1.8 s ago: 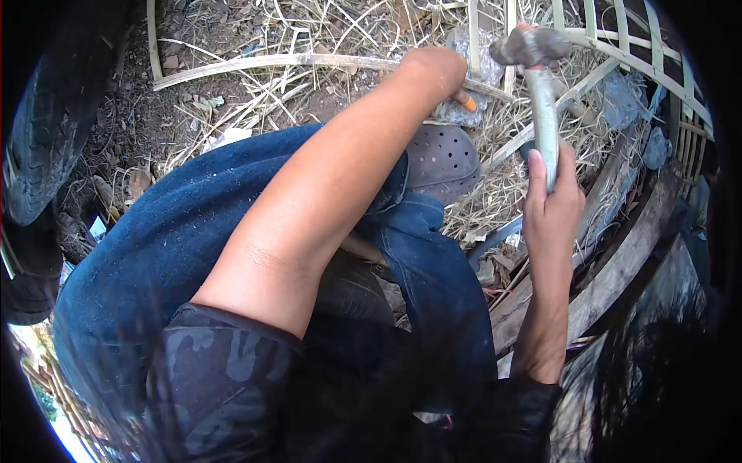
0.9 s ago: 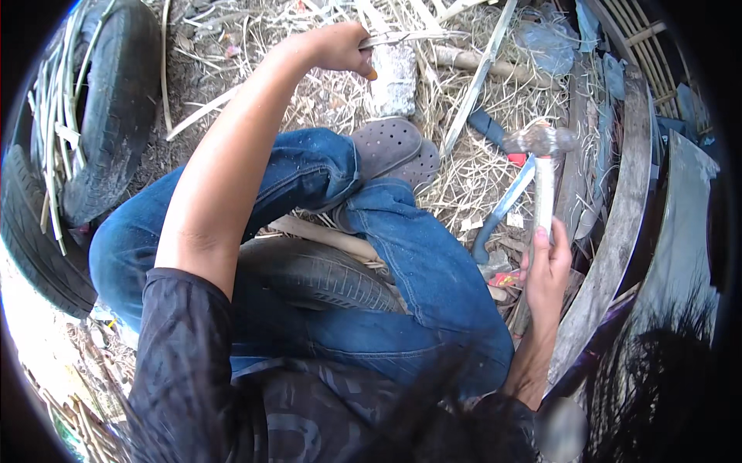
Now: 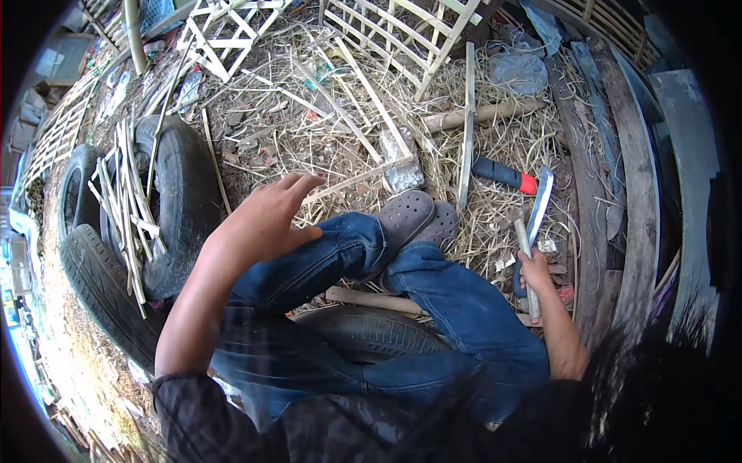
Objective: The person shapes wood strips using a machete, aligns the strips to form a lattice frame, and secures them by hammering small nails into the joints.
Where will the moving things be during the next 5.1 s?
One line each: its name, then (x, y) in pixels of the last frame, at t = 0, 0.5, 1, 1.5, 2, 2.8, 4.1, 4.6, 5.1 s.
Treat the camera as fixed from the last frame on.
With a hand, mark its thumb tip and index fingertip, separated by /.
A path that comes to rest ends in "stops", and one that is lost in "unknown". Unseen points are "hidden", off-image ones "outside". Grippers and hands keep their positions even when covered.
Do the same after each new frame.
hammer with pale handle: (525, 245) (509, 194) (500, 194) (493, 203) (494, 194) stops
partly built bamboo strip frame: (345, 183) (345, 183) (345, 183) (345, 183) (345, 183) (345, 183) (309, 95) outside hidden
left hand: (314, 234)/(320, 180) (302, 272)/(298, 228) (296, 275)/(293, 230) (311, 275)/(311, 231) (314, 293)/(312, 247) (313, 286)/(313, 243) (309, 116)/(291, 111) outside unknown
right hand: (519, 252)/(521, 255) (506, 196)/(507, 203) (492, 192)/(495, 192) (484, 200)/(489, 200) (457, 169)/(475, 150) (413, 191)/(425, 178) (400, 190)/(414, 180) (399, 175)/(416, 161) (413, 106)/(468, 71)

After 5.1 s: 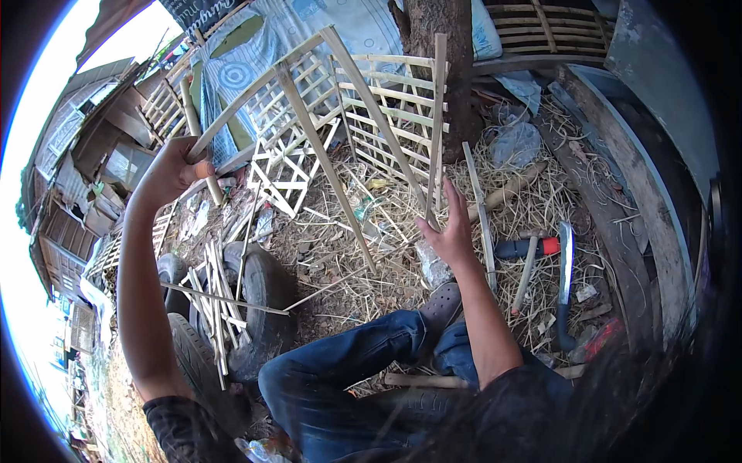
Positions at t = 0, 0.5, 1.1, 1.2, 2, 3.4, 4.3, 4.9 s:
partly built bamboo strip frame: (269, 76) (303, 106) (313, 187) (311, 194) (319, 252) (334, 402) (350, 401) (353, 395)
left hand: (218, 167)/(191, 162) (252, 218)/(223, 184) (273, 299)/(234, 264) (274, 301)/(235, 267) (284, 328)/(252, 287) (334, 359)/(328, 344) (336, 368)/(330, 343) (334, 363)/(325, 338)
right hand: (419, 219)/(447, 180) (413, 213)/(427, 182) (408, 230)/(414, 217) (407, 230)/(413, 217) (382, 259)/(389, 248) (364, 330)/(360, 346) (350, 342)/(358, 342) (357, 344)/(352, 338)

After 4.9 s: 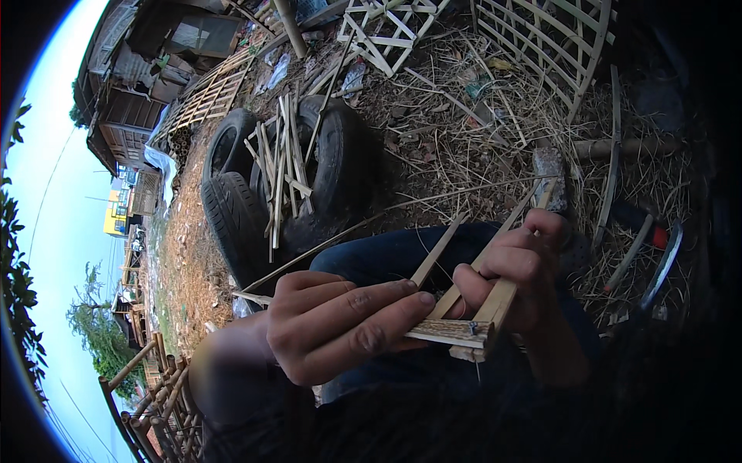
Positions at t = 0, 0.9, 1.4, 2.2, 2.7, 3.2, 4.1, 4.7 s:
partly built bamboo strip frame: (417, 329) (378, 305) (435, 354) (440, 370) (391, 298) (385, 275) (451, 197) (515, 202)
left hand: (425, 330)/(426, 292) (386, 360)/(353, 313) (427, 370)/(371, 334) (440, 324)/(410, 311) (426, 259)/(388, 252) (424, 250)/(383, 239) (461, 179)/(431, 177) (520, 210)/(512, 194)
right hand: (456, 283)/(458, 283) (450, 266)/(454, 274) (507, 308)/(553, 268) (479, 339)/(538, 290) (437, 290)/(465, 258) (436, 274)/(454, 240) (507, 177)/(518, 131) (548, 179)/(549, 149)

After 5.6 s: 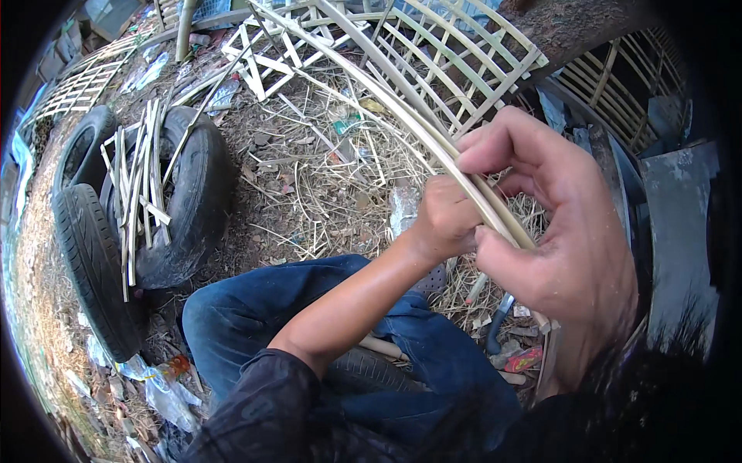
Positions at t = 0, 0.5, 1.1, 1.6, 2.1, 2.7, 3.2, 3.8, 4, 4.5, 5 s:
partly built bamboo strip frame: (435, 145) (339, 210) (360, 235) (361, 218) (384, 225) (394, 215) (385, 216) (377, 216) (383, 215) (384, 215) (362, 222)
left hand: (500, 228)/(501, 198) (271, 267)/(321, 183) (227, 128)/(269, 106) (282, 185)/(300, 181) (310, 222)/(327, 225) (405, 237)/(402, 222) (390, 230)/(382, 226) (386, 230)/(381, 225) (387, 225)/(384, 219) (389, 223)/(384, 220) (350, 232)/(350, 218)
right hand: (494, 232)/(477, 172) (439, 336)/(425, 299) (439, 343)/(439, 332) (415, 253)/(404, 237) (433, 240)/(429, 231) (434, 241)/(442, 226) (419, 239)/(421, 238) (416, 237)/(420, 240) (416, 239)/(422, 241) (416, 230)/(422, 236) (417, 228)/(420, 232)

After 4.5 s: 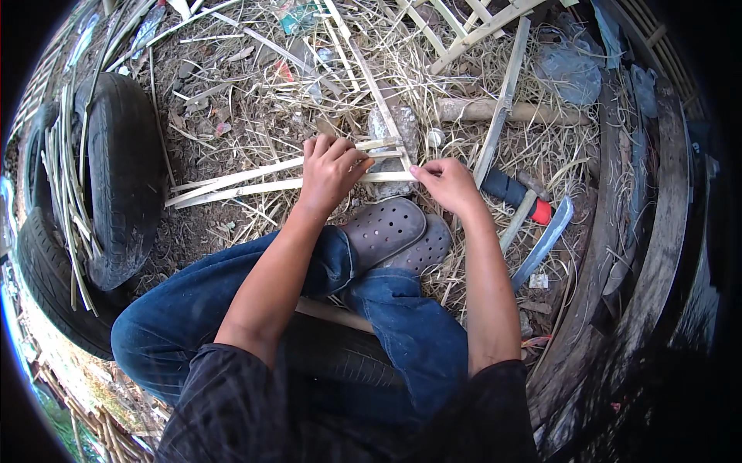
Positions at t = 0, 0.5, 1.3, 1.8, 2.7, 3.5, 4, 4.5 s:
partly built bamboo strip frame: (362, 148) (332, 157) (329, 143) (348, 151) (343, 150) (342, 150) (345, 151) (347, 143)
left hand: (369, 162)/(361, 159) (314, 174)/(314, 153) (305, 154)/(308, 137) (349, 169)/(339, 164) (355, 169)/(351, 157) (358, 173)/(354, 163) (361, 173)/(353, 161) (371, 172)/(364, 161)
right hand: (412, 171)/(422, 176) (414, 164)/(418, 169) (416, 166)/(419, 171) (403, 173)/(408, 179) (399, 174)/(406, 181) (399, 174)/(405, 180) (400, 174)/(406, 179) (409, 166)/(412, 168)

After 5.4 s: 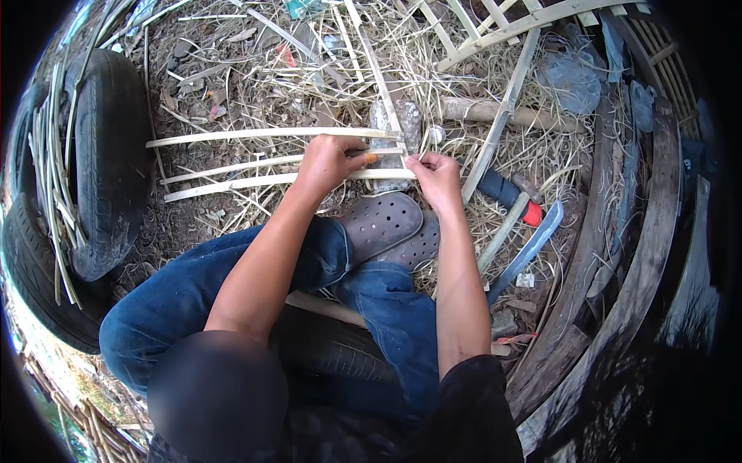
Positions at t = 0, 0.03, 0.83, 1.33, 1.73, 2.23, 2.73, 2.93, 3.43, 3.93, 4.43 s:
hammer with pale handle: (510, 222) (510, 222) (510, 222) (510, 222) (523, 235) (445, 199) (445, 191) (431, 194) (461, 187) (447, 146) (423, 107)
partly built bamboo strip frame: (348, 134) (348, 134) (355, 135) (354, 133) (351, 131) (346, 133) (346, 134) (345, 135) (348, 132) (343, 135) (339, 104)
left hand: (371, 158)/(362, 148) (371, 158)/(362, 148) (372, 158)/(361, 150) (365, 155)/(358, 147) (368, 154)/(359, 148) (375, 158)/(364, 148) (377, 159)/(364, 151) (377, 159)/(364, 151) (383, 166)/(371, 150) (388, 186)/(386, 139) (385, 165)/(374, 112)
right hand: (406, 160)/(407, 161) (406, 160)/(407, 162) (465, 186)/(477, 167) (495, 247)/(502, 246) (499, 251)/(507, 249) (458, 250)/(473, 231) (456, 243)/(471, 220) (451, 244)/(464, 222) (461, 238)/(471, 225) (417, 188)/(431, 181) (409, 149)/(418, 141)

